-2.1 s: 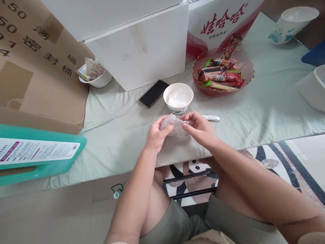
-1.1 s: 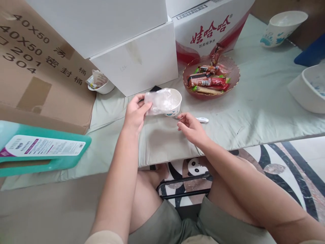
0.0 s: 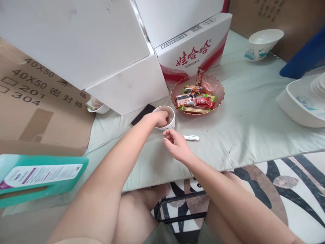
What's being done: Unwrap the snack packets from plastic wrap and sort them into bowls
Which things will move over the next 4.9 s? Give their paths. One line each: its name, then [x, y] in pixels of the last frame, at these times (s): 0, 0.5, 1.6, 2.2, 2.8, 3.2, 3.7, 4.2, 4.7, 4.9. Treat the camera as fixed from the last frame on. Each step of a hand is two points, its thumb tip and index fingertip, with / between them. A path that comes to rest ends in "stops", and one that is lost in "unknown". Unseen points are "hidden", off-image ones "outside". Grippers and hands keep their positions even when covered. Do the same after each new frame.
crumpled clear plastic wrap: [165, 121] [168, 118] [224, 91] [222, 93] stops
white paper bowl with blue print: [166, 119] [166, 119] [223, 93] [223, 91] [228, 88] stops
red translucent scalloped bowl: [197, 96] [197, 96] [197, 96] [197, 96] [197, 96] [197, 96] [257, 61] [256, 49] [255, 34] [255, 33]
white paper bowl with blue print: [263, 44] [263, 44] [263, 44] [263, 44] [273, 35] [259, 12] outside stops
left hand: [165, 126]/[167, 124] [174, 127]/[168, 108] [225, 97]/[229, 81] [222, 77]/[222, 79] [279, 32]/[282, 32] [271, 36]/[270, 30] [250, 90]/[267, 69] [253, 69]/[268, 50] [274, 48]/[285, 44] [265, 53]/[268, 55]
right hand: [164, 140]/[163, 137] [185, 121]/[187, 111] [227, 95]/[232, 86] [228, 98]/[232, 91] [210, 120]/[208, 112] [215, 128]/[216, 116] [221, 115]/[224, 102] [214, 113]/[215, 101] [214, 114]/[215, 103] [213, 116]/[214, 104]

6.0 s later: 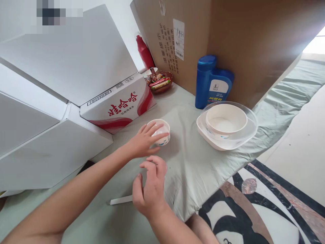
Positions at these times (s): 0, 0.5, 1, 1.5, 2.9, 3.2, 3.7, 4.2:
crumpled clear plastic wrap: [160, 129] [158, 95] hidden hidden hidden hidden hidden hidden
white paper bowl with blue print: [160, 133] [163, 99] stops
pink snack packet: hidden hidden hidden hidden [6, 191] [6, 191] [27, 178] hidden
yellow wafer packet: hidden hidden hidden hidden [11, 185] [11, 185] [30, 173] hidden
left hand: [157, 146]/[168, 135] [143, 137]/[141, 138] outside outside outside outside outside outside
right hand: [144, 176]/[140, 168] [135, 177]/[130, 171] [104, 235]/outside outside outside [18, 196]/[26, 186] [39, 182]/[39, 170] unknown

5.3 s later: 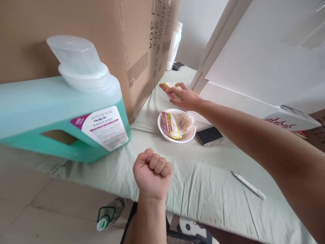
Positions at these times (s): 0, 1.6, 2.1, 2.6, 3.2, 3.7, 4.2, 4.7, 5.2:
white paper bowl with blue print: hidden outside outside outside [258, 143] stops
white plastic bowl: [177, 127] [177, 127] [177, 127] [177, 127] [177, 127] [177, 127] [175, 126] [199, 136] [233, 155]
white utility knife: [248, 185] [248, 185] [248, 185] [248, 185] [248, 185] [228, 173] [226, 172] [236, 169] [267, 169]
pink snack packet: [168, 91] hidden hidden [176, 117] [176, 117] [176, 117] [173, 122] [200, 133] [240, 153]
yellow wafer packet: [169, 89] hidden hidden [177, 115] [177, 115] [177, 115] [173, 120] [198, 131] [240, 152]
wrapped beige snack packet: [186, 123] [186, 123] [186, 123] [186, 123] [186, 123] [186, 123] [188, 123] [215, 136] [247, 161]
left hand: [152, 151]/[147, 165] outside outside outside [237, 159]/[234, 151] [191, 141]/[188, 133] [174, 136]/[157, 123] [198, 153]/[185, 131] [237, 162]/[219, 141]
right hand: [172, 102]/[169, 94] outside outside [315, 187]/[321, 201] [257, 180]/[254, 174] [233, 175]/[231, 173] [229, 173]/[228, 172] [243, 174]/[238, 171] [274, 170]/[264, 168]

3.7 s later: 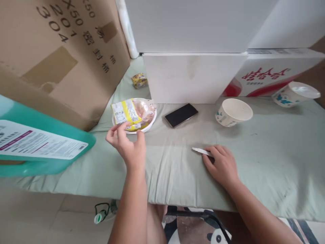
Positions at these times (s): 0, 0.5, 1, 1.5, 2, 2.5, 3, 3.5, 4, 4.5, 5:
white paper bowl with blue print: [234, 113] [234, 113] [234, 113] [234, 113] [234, 113] [234, 113] [234, 113] [253, 109] [266, 126] stops
white plastic bowl: [136, 117] [136, 119] [146, 125] [203, 133] [208, 132] [209, 133] [211, 130] [212, 126] [218, 119] stops
white utility knife: [203, 152] [201, 151] [209, 147] [244, 138] [241, 141] [239, 143] [254, 122] [252, 118] [274, 148] [262, 149] [248, 159]
pink snack packet: [126, 114] [127, 117] [132, 123] [203, 129] [209, 127] [209, 127] [214, 126] [215, 124] [227, 115] [239, 108] [229, 153]
yellow wafer packet: [125, 113] [127, 115] [130, 122] [203, 128] [209, 125] [209, 126] [215, 124] [216, 122] [228, 113] [240, 106] [227, 155]
wrapped beige snack packet: [146, 110] [147, 113] [161, 120] [219, 136] [226, 132] [227, 132] [231, 128] [231, 124] [238, 113] stops
left hand: [137, 133]/[131, 126] [130, 131]/[111, 123] [139, 144]/[123, 125] [197, 141]/[182, 123] [189, 135]/[181, 128] [181, 133]/[179, 132] [204, 147]/[195, 132] [210, 145]/[197, 131] [215, 138]/[209, 123] [228, 115]/[237, 103] [219, 149]/[207, 144]
right hand: [204, 154]/[204, 152] [200, 153]/[201, 151] [212, 150]/[209, 149] [247, 138]/[240, 138] unknown

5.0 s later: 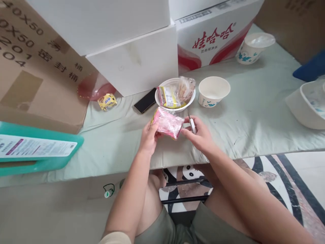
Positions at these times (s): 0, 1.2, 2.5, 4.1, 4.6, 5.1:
white plastic bowl: [175, 95] [175, 95] [176, 96] [171, 87] [180, 94] [180, 94]
white utility knife: [192, 125] [165, 130] hidden [182, 128] [182, 128] [192, 123]
pink snack packet: [168, 123] [161, 122] [151, 129] [151, 133] [151, 128] [152, 122]
yellow wafer packet: [167, 125] [156, 114] [147, 117] hidden [147, 117] [146, 111]
clear plastic wrap sheet: [168, 123] [163, 120] [156, 127] [155, 130] [155, 126] [154, 121]
wrapped yellow and pink snack bundle: [169, 96] [169, 96] [172, 95] [99, 117] stops
wrapped beige snack packet: [186, 89] [186, 89] [188, 89] [111, 130] stops
left hand: [159, 122]/[159, 121] [159, 125]/[157, 125] [145, 127]/[149, 125] [143, 131]/[145, 133] [146, 126]/[147, 127] [148, 122]/[149, 120]
right hand: [182, 129]/[184, 122] [161, 130]/[166, 142] [172, 113]/[174, 111] [159, 97]/[168, 99] [172, 121]/[173, 117] [192, 124]/[193, 123]

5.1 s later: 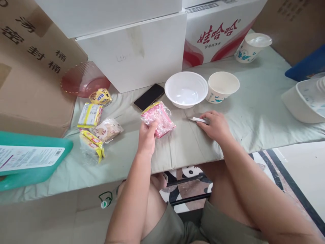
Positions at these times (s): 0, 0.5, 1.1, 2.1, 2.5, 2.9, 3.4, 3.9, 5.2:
white utility knife: [199, 120] [175, 123] [168, 134] [216, 124] stops
pink snack packet: [159, 119] [161, 119] [133, 116] [168, 132] [181, 125] [179, 121] [174, 113] stops
yellow wafer packet: [152, 108] [156, 109] hidden [165, 137] [168, 127] [176, 130] [166, 132] [166, 132] [171, 125]
clear plastic wrap sheet: [159, 119] [163, 118] [131, 116] [161, 129] [166, 124] [170, 120] [169, 130] [170, 142] hidden
left hand: [158, 119]/[155, 118] [163, 122]/[158, 117] [130, 118]/[128, 118] [150, 120]/[151, 122] [136, 122]/[133, 118] [154, 129]/[154, 129] [145, 141]/[146, 146] [137, 118]/[134, 122] unknown
right hand: [199, 121]/[199, 120] [176, 123]/[173, 133] [166, 136]/[176, 144] [179, 131]/[170, 128] [193, 123]/[187, 121] [200, 121]/[194, 114] [191, 121]/[187, 113] [187, 116]/[189, 105] [175, 135]/[165, 120]

